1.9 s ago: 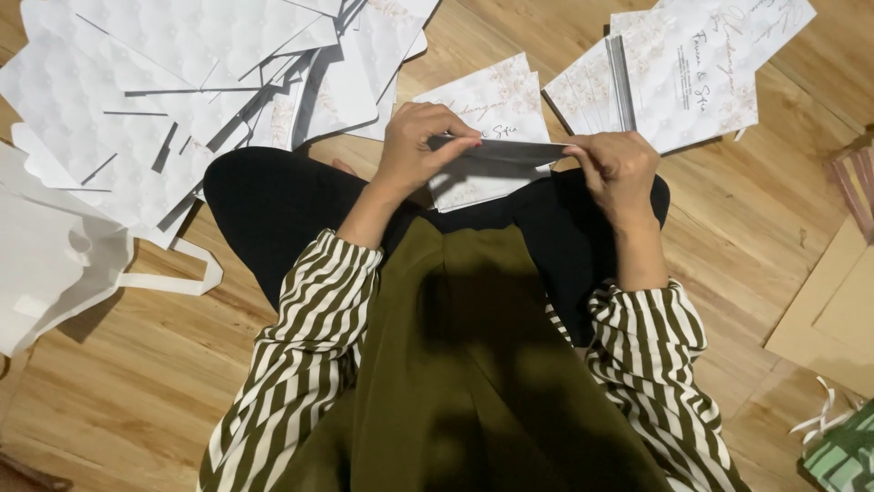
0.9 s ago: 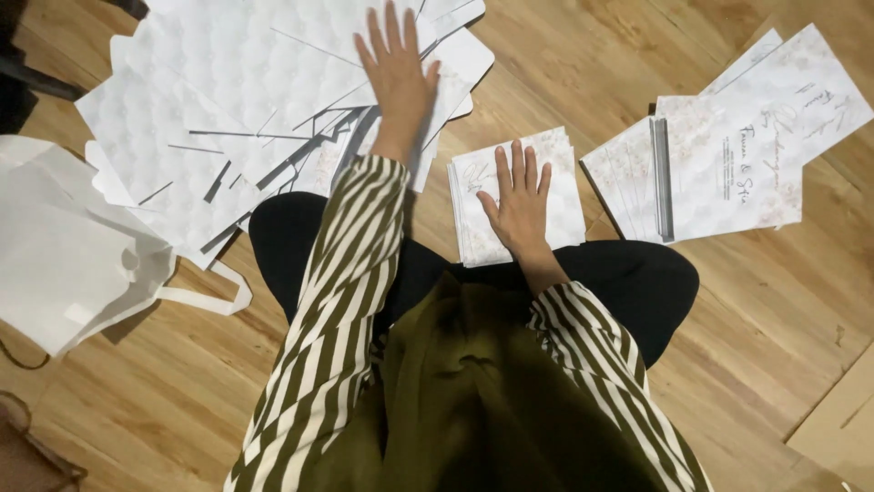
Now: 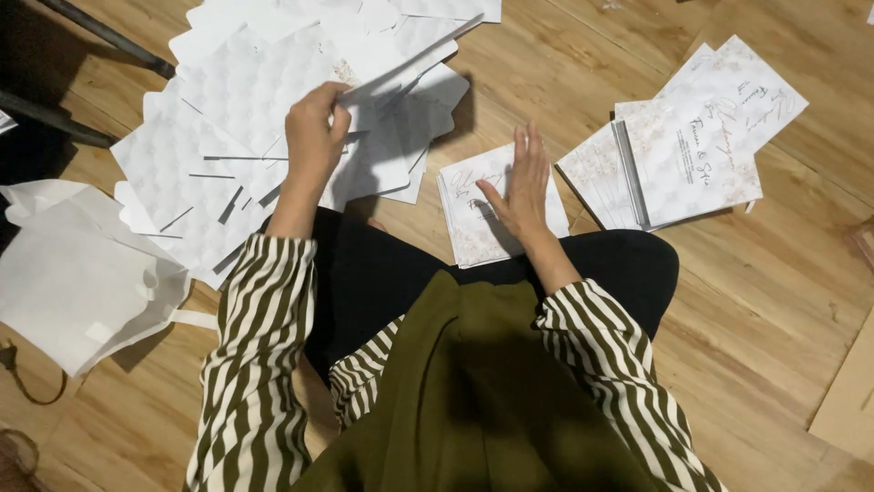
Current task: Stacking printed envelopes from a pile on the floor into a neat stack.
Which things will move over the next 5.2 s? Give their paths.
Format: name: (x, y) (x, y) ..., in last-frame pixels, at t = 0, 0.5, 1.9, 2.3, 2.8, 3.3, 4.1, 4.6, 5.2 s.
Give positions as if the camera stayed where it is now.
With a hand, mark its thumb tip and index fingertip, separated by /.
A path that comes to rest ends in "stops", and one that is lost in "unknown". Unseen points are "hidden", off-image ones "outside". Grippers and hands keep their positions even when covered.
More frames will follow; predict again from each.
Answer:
white floral printed envelope: (407, 66) (501, 185) (485, 165) (514, 189) (519, 172) stops
white floral printed envelope: hidden hidden hidden (315, 101) (315, 101) (356, 72) (521, 210) (498, 214) (508, 223)
left hand: (342, 114)/(352, 96) (474, 207)/(473, 182) (438, 148)/(433, 150) (483, 171)/(470, 172) (386, 102)/(339, 66) (331, 84)/(337, 87) (513, 222)/(482, 177) (497, 232)/(481, 201) (491, 218)/(492, 209)
right hand: (475, 180)/(518, 132) (501, 221)/(522, 154) (625, 146)/(618, 152) (477, 198)/(493, 160) (474, 196)/(490, 157) (482, 192)/(507, 154) (512, 240)/(542, 169) (510, 246)/(512, 203) (543, 232)/(539, 221)

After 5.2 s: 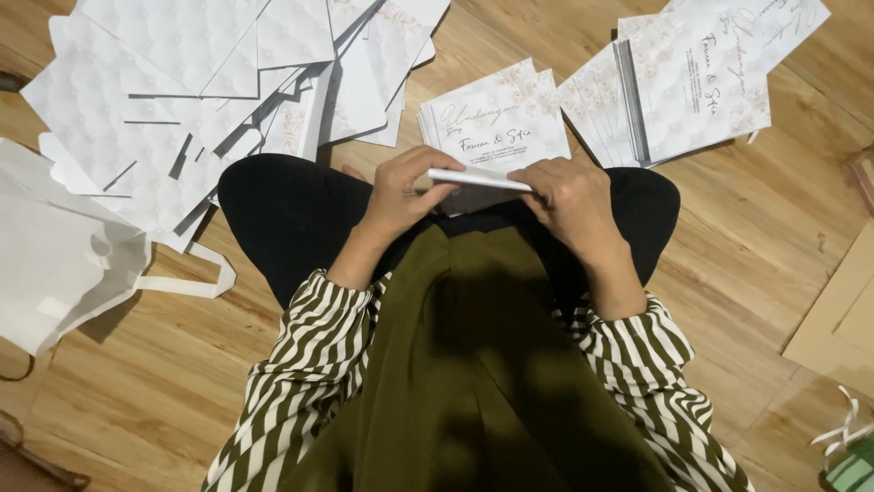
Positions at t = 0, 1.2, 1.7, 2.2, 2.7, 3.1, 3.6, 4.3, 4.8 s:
white floral printed envelope: (479, 182) (490, 183) (487, 183) (507, 186) (488, 169) (471, 140) (470, 142) (470, 142) hidden
bunch of white open-flap envelopes: hidden hidden hidden hidden hidden (165, 27) (176, 17) (234, 30) (469, 95)
left hand: (459, 178)/(459, 167) (510, 201)/(516, 181) (515, 202)/(520, 179) (486, 189)/(489, 181) (443, 146)/(444, 151) (436, 99)/(420, 108) (224, 4)/outside (275, 65)/(279, 51) (200, 35)/outside
right hand: (520, 190)/(515, 178) (528, 205)/(538, 201) (534, 200)/(553, 188) (533, 183)/(534, 183) (543, 130)/(547, 134) (448, 128)/(460, 88) (446, 131)/(462, 86) (373, 159)/(406, 86) (495, 145)/(513, 127)

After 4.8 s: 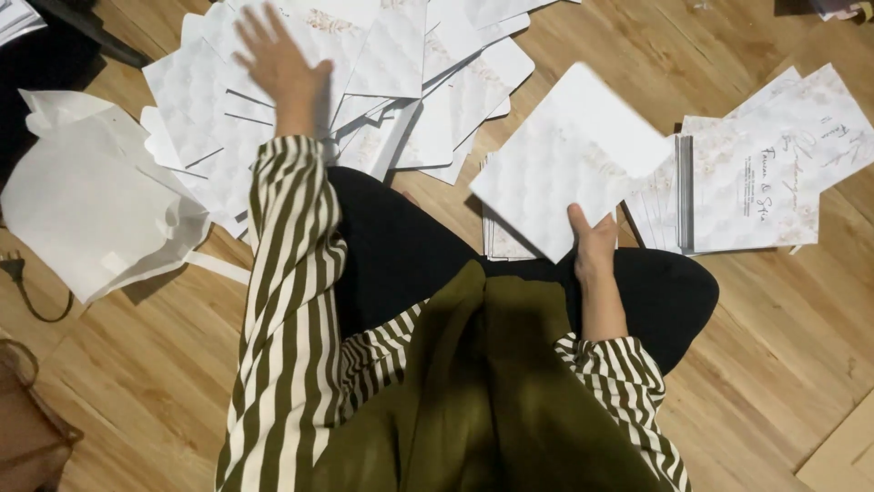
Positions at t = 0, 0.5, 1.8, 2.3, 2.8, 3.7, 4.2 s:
stack of printed invitation envelopes: (508, 239) (508, 239) (555, 247) (689, 71) (689, 51) stops
white floral printed envelope: hidden hidden hidden (694, 65) (681, 48) stops
bunch of white open-flap envelopes: (567, 161) (557, 158) (538, 155) (518, 119) (542, 167) (562, 146) (529, 158)
white open-flap envelope: (294, 61) (283, 49) (525, 146) hidden hidden hidden hidden
white open-flap envelope: hidden hidden (385, 35) (385, 35) (371, 30) (515, 134) hidden
few white open-flap envelopes: hidden hidden hidden hidden hidden (336, 42) (321, 18)
left hand: (335, 58)/(270, 8) (244, 42)/(240, 24) (483, 180)/(475, 170) (467, 154)/(459, 138) (429, 78)/(385, 45) (493, 115)/(483, 106) (275, 28)/(235, 16)
right hand: (572, 208)/(589, 196) (570, 208)/(578, 189) (586, 205)/(594, 196) (697, 94)/(769, 87) (559, 191)/(566, 181) (572, 182)/(579, 173) (553, 189)/(559, 182)

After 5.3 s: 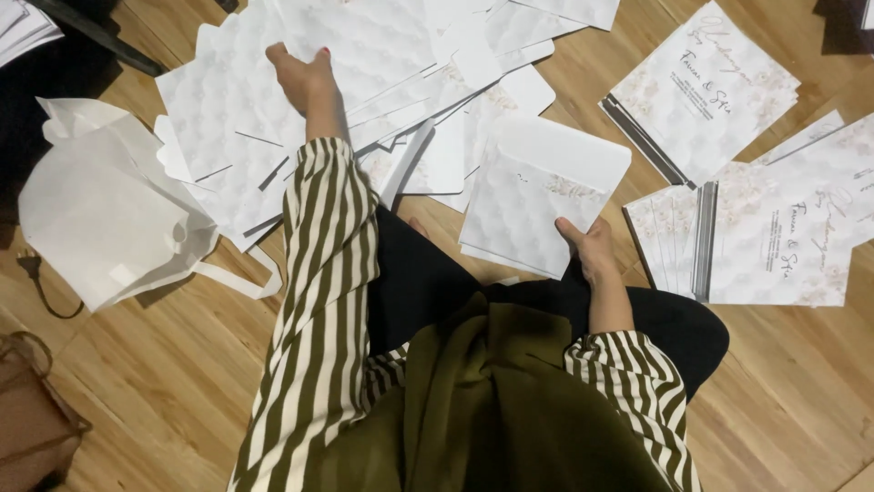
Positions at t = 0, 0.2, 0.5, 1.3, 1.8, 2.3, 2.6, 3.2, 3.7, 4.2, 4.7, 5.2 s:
bunch of white open-flap envelopes: (542, 194) (583, 191) (674, 215) (684, 235) (553, 341) (589, 344) (661, 273) (562, 355) (596, 348) (550, 358) (598, 332) (580, 297)
few white open-flap envelopes: (355, 48) (363, 48) (565, 182) (558, 213) (634, 246) (634, 246) (599, 253) (602, 243) (577, 254) (590, 242) (574, 235) (563, 288)
left hand: (323, 55)/(282, 50) (327, 53)/(303, 33) (491, 178)/(483, 158) (530, 213)/(511, 192) (511, 300)/(541, 276) (572, 233)/(560, 184) (557, 240)/(578, 217) (552, 241)/(599, 189) (553, 225)/(561, 207) (496, 299)/(521, 303) (526, 230)/(520, 206) (513, 271)/(534, 270)
right hand: (562, 226)/(568, 218) (596, 231)/(600, 210) (662, 256)/(684, 240) (692, 269)/(708, 260) (601, 347)/(603, 335) (628, 361)/(638, 343) (658, 318)/(672, 298) (600, 362)/(608, 353) (634, 361)/(631, 344) (588, 356)/(592, 343) (634, 348)/(617, 330) (593, 315)/(616, 302)

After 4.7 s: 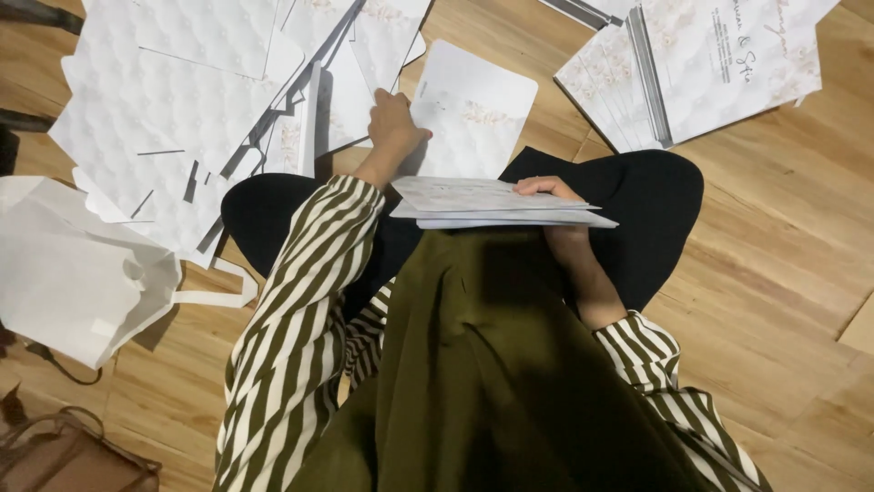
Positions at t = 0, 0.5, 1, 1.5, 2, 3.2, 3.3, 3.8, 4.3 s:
bunch of white open-flap envelopes: (498, 204) (472, 176) (479, 154) (466, 151) (475, 137) (471, 159) (478, 146) (461, 162) (465, 159)
few white open-flap envelopes: (468, 116) (444, 175) hidden hidden hidden hidden hidden hidden hidden
white open-flap envelope: hidden hidden hidden (175, 50) (189, 29) (166, 84) (231, 60) hidden hidden
white open-flap envelope: hidden hidden hidden hidden hidden hidden hidden (109, 112) (150, 67)
left hand: (426, 134)/(408, 112) (382, 181)/(416, 170) (353, 184)/(400, 127) (289, 31)/(254, 12) (146, 39)/(98, 18) (85, 78)/(68, 72) (158, 89)/(139, 49) (202, 63)/(176, 33) (132, 97)/(51, 60)
right hand: (533, 204)/(523, 193) (500, 190)/(518, 166) (497, 165)/(523, 140) (489, 165)/(499, 153) (497, 157)/(501, 138) (498, 172)/(498, 153) (502, 166)/(503, 142) (497, 176)/(496, 152) (492, 171)/(491, 151)

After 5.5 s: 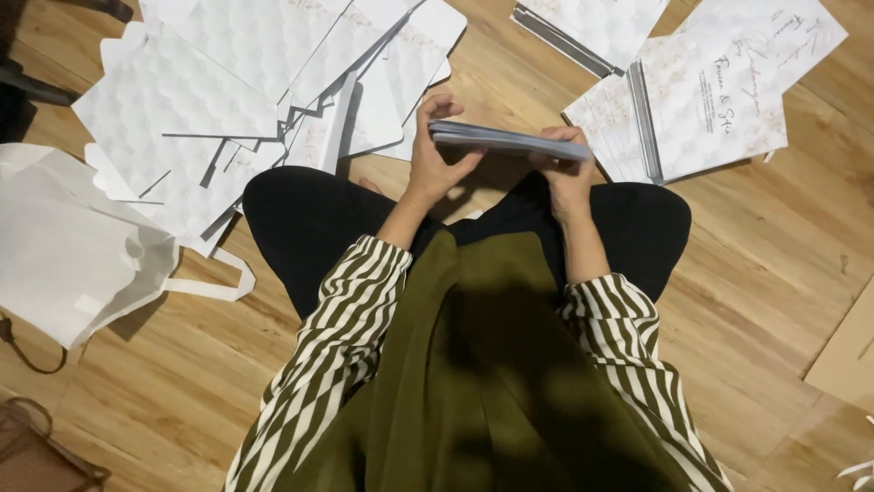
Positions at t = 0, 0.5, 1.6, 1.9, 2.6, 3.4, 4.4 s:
bunch of white open-flap envelopes: (509, 141) (527, 135) (487, 152) (513, 143) (487, 153) (492, 125) (507, 155)
white open-flap envelope: hidden (241, 49) outside (420, 64) hidden hidden hidden
white open-flap envelope: hidden hidden hidden hidden (311, 13) (300, 39) hidden
left hand: (488, 154)/(442, 95) (484, 151)/(453, 108) outside (373, 100)/(389, 96) outside (302, 59)/(238, 49) (456, 163)/(439, 102)
right hand: (523, 156)/(548, 142) (542, 151)/(568, 136) (501, 167)/(512, 142) (521, 161)/(528, 143) (511, 170)/(514, 155) (514, 155)/(519, 138) (533, 167)/(554, 146)

